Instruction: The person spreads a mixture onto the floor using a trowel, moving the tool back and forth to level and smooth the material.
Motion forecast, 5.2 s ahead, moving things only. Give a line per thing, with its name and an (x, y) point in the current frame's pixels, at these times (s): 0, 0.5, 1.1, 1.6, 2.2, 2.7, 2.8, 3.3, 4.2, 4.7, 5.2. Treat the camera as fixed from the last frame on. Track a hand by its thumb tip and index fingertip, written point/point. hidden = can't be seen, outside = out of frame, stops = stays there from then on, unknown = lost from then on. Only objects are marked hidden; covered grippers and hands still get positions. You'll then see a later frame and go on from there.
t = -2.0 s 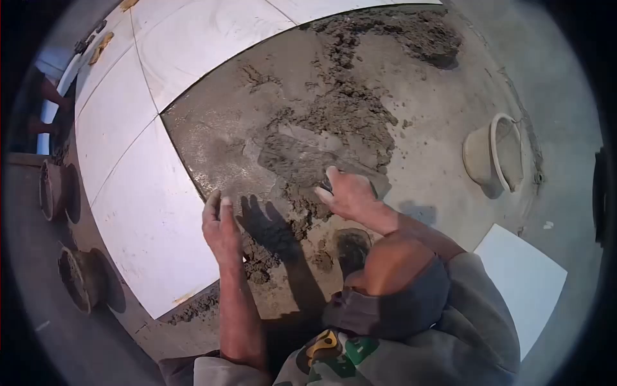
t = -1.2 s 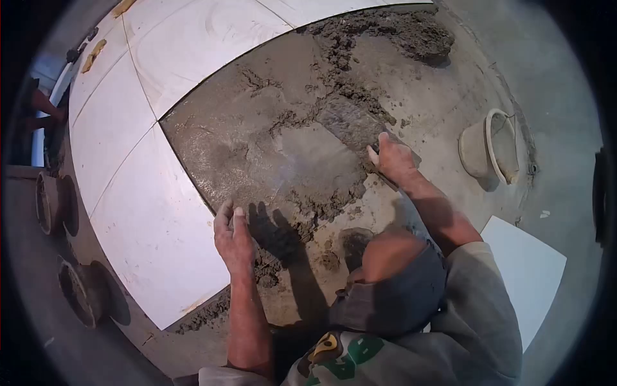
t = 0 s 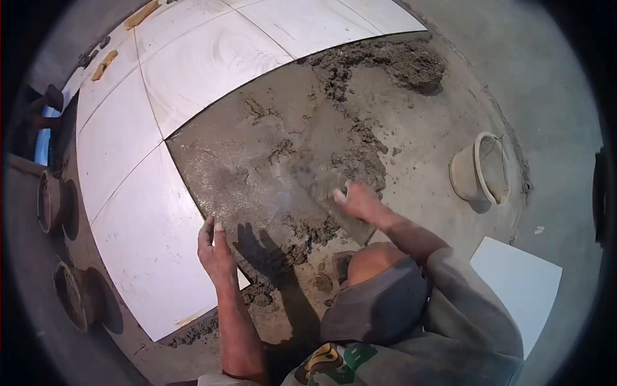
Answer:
long rectangular trowel: (335, 198) (345, 119) (316, 126) (294, 166) (270, 151) (327, 110) (321, 110) (260, 184) (318, 204) (400, 174) (445, 101)
left hand: (217, 224)/(210, 217) (210, 231)/(203, 226) (202, 209)/(201, 209) (215, 222)/(211, 220) (212, 225)/(207, 219) (190, 245)/(187, 239) (192, 253)/(190, 250) (194, 253)/(190, 248) (227, 221)/(218, 212) (236, 216)/(227, 207) (252, 207)/(242, 201)
right hand: (335, 189)/(349, 189) (341, 97)/(351, 104) (311, 117)/(324, 120) (295, 172)/(307, 160) (272, 156)/(284, 144) (318, 101)/(335, 100) (319, 98)/(335, 100) (261, 183)/(274, 171) (326, 216)/(339, 205) (401, 175)/(413, 174) (438, 112)/(445, 109)

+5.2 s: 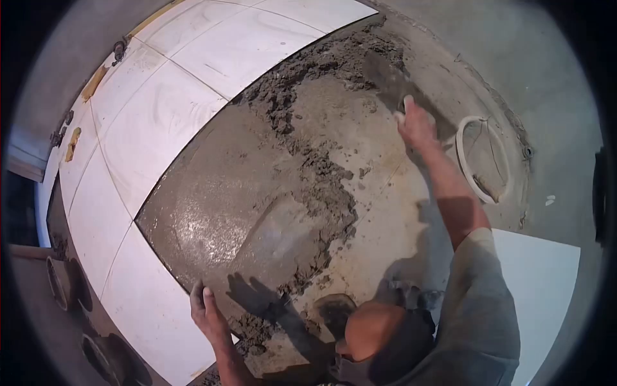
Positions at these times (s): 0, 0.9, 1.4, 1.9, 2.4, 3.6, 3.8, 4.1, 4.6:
long rectangular trowel: (405, 98) (383, 97) (389, 140) (326, 132) (327, 144) (240, 284) (247, 278) (231, 289) (255, 308)
left hand: (205, 290)/(200, 281) (227, 267)/(219, 264) (215, 284)/(207, 280) (217, 296)/(211, 291) (193, 327)/(186, 321) (217, 341)/(211, 336) (212, 342)/(206, 336) (215, 343)/(211, 338) (205, 340)/(203, 335)
right hand: (399, 116)/(408, 108) (375, 111)/(378, 108) (387, 137)/(392, 129) (319, 126)/(325, 123) (316, 134)/(323, 130) (265, 301)/(264, 289) (258, 288)/(263, 271) (216, 282)/(235, 270) (258, 315)/(266, 297)

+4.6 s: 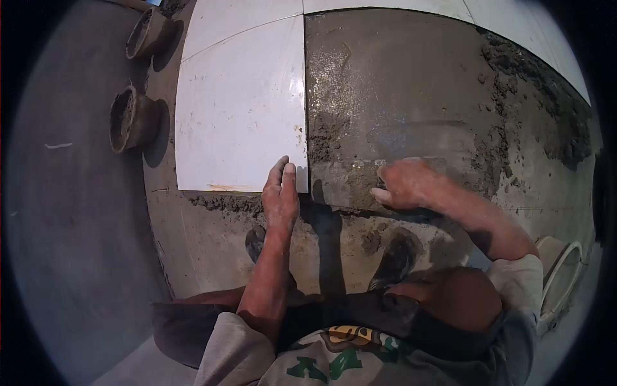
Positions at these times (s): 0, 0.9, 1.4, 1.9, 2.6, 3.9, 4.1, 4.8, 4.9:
long rectangular trowel: (378, 183) (343, 184) (335, 177) (397, 171) (342, 171) (359, 176) (342, 173) (347, 170) (352, 174)
left hand: (289, 165)/(285, 159) (287, 76)/(295, 73) (308, 61)/(313, 63) (330, 78)/(331, 77) (320, 89)/(324, 90) (338, 84)/(340, 85) (334, 74)/(335, 78) (337, 78)/(339, 85) (337, 77)/(339, 83)
right hand: (377, 192)/(394, 184) (326, 198)/(339, 204) (313, 181)/(331, 192) (388, 188)/(405, 198) (334, 169)/(341, 182) (349, 180)/(365, 194) (321, 184)/(336, 190) (322, 172)/(338, 178) (332, 171)/(349, 180)

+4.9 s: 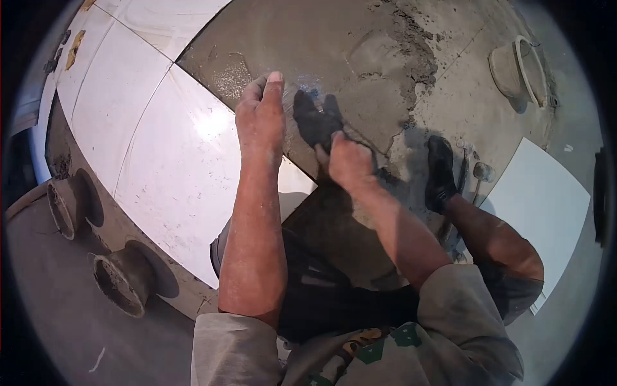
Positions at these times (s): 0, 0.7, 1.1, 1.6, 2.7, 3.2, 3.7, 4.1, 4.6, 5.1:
long rectangular trowel: (335, 140) (365, 121) (393, 86) (414, 61) (365, 112) (394, 25) (332, 74) (359, 153) (397, 91) (358, 171)
left hand: (273, 75)/(270, 82) (283, 74)/(274, 82) (281, 72)/(272, 80) (271, 83)/(263, 86) (305, 89)/(290, 89) (249, 133)/(234, 134) (235, 145)/(225, 143) (285, 107)/(274, 102) (272, 108)/(262, 107) (246, 109)/(245, 108)
right hand: (321, 152)/(337, 146) (361, 135)/(379, 127) (396, 95)/(412, 93) (418, 64)/(432, 69) (368, 121)/(376, 114) (401, 23)/(406, 29) (349, 76)/(345, 69) (381, 166)/(378, 153) (410, 95)/(413, 88) (383, 191)/(381, 171)

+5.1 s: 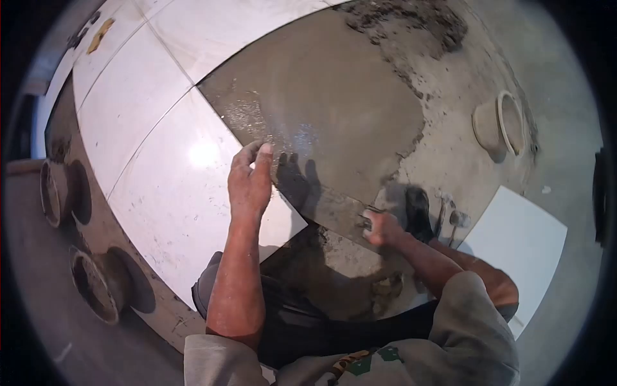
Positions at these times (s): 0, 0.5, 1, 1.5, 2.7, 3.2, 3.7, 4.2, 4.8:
long rectangular trowel: (345, 214) (296, 96) (345, 171) (365, 210) (459, 153) stops
thin guide string: hidden hidden hidden hidden (382, 180) (377, 184) (384, 178) (374, 175) (388, 164)
left hand: (265, 147)/(259, 145) (237, 171)/(226, 168) (253, 167)/(240, 167) (266, 157)/(252, 157) (289, 244)/(292, 252) (295, 239)/(299, 252) (296, 238)/(303, 246) (288, 240)/(296, 243) (298, 226)/(306, 233)
right hand: (366, 233)/(365, 215) (311, 91)/(305, 83) (360, 162)/(354, 156) (379, 210)/(377, 206) (437, 134)/(435, 130) (435, 135)/(433, 134) (437, 129)/(436, 127) (433, 116)/(432, 111) (439, 121)/(434, 110)

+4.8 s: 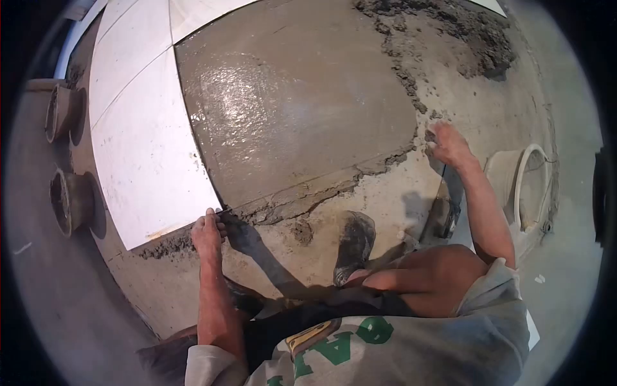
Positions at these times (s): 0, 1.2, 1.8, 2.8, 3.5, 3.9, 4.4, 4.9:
long rectangular trowel: (450, 193) (450, 193) (451, 180) (301, 170) (299, 52) (424, 68) (382, 28) (390, 72)
thin guide string: (323, 177) (345, 173) (345, 173) hidden hidden hidden hidden hidden
left hand: (209, 209)/(218, 218) (258, 155)/(259, 165) (224, 160)/(229, 162) (188, 165)/(194, 162) (194, 151)/(199, 150) (208, 146)/(214, 145) (250, 138)/(252, 139) (273, 120)/(275, 120)
right hand: (433, 147)/(433, 132) (459, 234)/(472, 219) (452, 186)/(462, 182) (308, 187)/(320, 171) (294, 58)/(307, 49) (423, 60)/(438, 65) (380, 19)/(393, 25) (387, 57)/(395, 64)

